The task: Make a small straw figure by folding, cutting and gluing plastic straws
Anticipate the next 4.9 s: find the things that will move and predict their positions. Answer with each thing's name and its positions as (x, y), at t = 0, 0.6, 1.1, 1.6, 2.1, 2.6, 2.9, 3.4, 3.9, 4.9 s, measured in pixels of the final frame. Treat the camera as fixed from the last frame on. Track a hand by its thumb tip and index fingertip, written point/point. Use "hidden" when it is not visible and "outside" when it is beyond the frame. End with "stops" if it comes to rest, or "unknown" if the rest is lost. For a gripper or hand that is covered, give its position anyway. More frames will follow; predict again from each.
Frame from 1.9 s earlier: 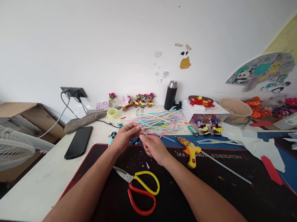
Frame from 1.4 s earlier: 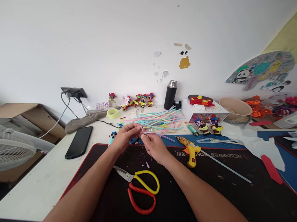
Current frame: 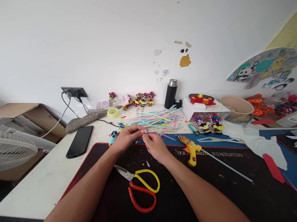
small red glue tube: hidden hidden hidden (140, 148) (144, 163) stops
left hand: (146, 131)/(147, 131) (146, 131)/(146, 132) (144, 129)/(144, 130) (143, 127)/(142, 128) (144, 128)/(143, 129) (147, 132)/(145, 132) (146, 132)/(144, 134) (147, 132)/(146, 130) (141, 140)/(141, 140) (135, 143)/(139, 141)

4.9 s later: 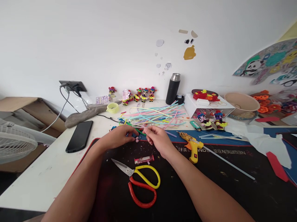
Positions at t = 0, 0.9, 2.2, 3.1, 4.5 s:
small pink straw disc: (137, 141) (137, 141) (137, 141) hidden (135, 149)
left hand: (135, 139)/(139, 137) (135, 138)/(137, 138) (137, 141)/(136, 139) (138, 146)/(137, 146) (143, 132)/(144, 132)
right hand: (143, 127)/(144, 133) (143, 130)/(144, 134) (141, 132)/(142, 136) (141, 134)/(142, 138) (143, 130)/(143, 134)

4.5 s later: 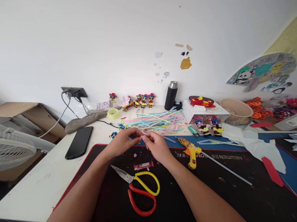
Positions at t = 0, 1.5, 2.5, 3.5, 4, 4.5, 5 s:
small pale pink straw piece: (142, 137) (133, 129) (136, 132) (140, 134) (140, 135) (142, 145) (142, 145)
magenta folded straw piece: hidden (149, 138) (144, 146) (141, 151) (142, 148) (143, 150) (144, 151)
left hand: (143, 138)/(143, 138) (134, 129)/(135, 127) (138, 132)/(138, 130) (140, 134)/(141, 133) (140, 136)/(142, 134) (144, 146)/(145, 145) (144, 145)/(145, 144)
right hand: (142, 136)/(143, 140) (153, 138)/(153, 140) (149, 147)/(148, 147) (148, 152)/(147, 149) (147, 148)/(146, 150) (147, 149)/(146, 152) (145, 154)/(145, 151)

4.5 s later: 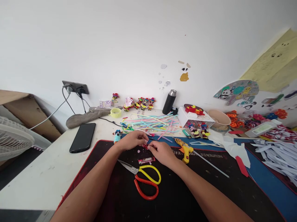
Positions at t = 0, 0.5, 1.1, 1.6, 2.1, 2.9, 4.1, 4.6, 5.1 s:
yellow hot glue gun: (185, 149) (185, 149) (185, 149) (185, 149) (186, 149) (187, 148) (166, 136) (162, 128) (165, 129)
small pale pink straw piece: (146, 142) (146, 142) (147, 139) (146, 138) (147, 141) (148, 138) (149, 135) (149, 133) (146, 129)
left hand: (148, 142)/(148, 142) (148, 142)/(148, 142) (148, 140)/(148, 139) (149, 139)/(148, 138) (150, 141)/(148, 140) (151, 137)/(149, 136) (150, 135)/(149, 133) (149, 132)/(148, 131) (146, 129)/(145, 127)
right hand: (149, 146)/(148, 149) (148, 150)/(147, 148) (150, 146)/(150, 151) (161, 144)/(159, 149) (185, 151)/(190, 158) (186, 149)/(190, 157) (169, 138)/(166, 146) (158, 130)/(156, 135) (162, 129)/(158, 136)

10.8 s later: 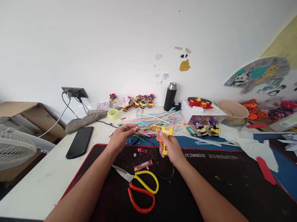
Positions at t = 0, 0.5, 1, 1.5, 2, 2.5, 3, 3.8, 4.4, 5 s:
yellow hot glue gun: (163, 133) (181, 143) (181, 147) stops
small pale pink straw piece: (138, 128) (135, 128) (138, 131) (155, 156) (156, 155) (157, 155) (155, 151) (154, 151) (160, 147) (159, 148)
left hand: (139, 128)/(137, 126) (136, 128)/(137, 126) (138, 130)/(139, 127) (143, 135)/(143, 133) (153, 156)/(155, 154) (154, 154)/(156, 154) (153, 151)/(153, 152) (153, 149)/(153, 150) (143, 140)/(144, 141) (146, 148)/(145, 147)
right hand: (160, 132)/(157, 141) (176, 140)/(175, 151) (184, 150)/(191, 161) (154, 141)/(156, 147) (158, 163)/(159, 167) (160, 161)/(159, 163) (159, 154)/(158, 154) (155, 150)/(156, 152) (161, 145)/(160, 149) (159, 146)/(159, 149)

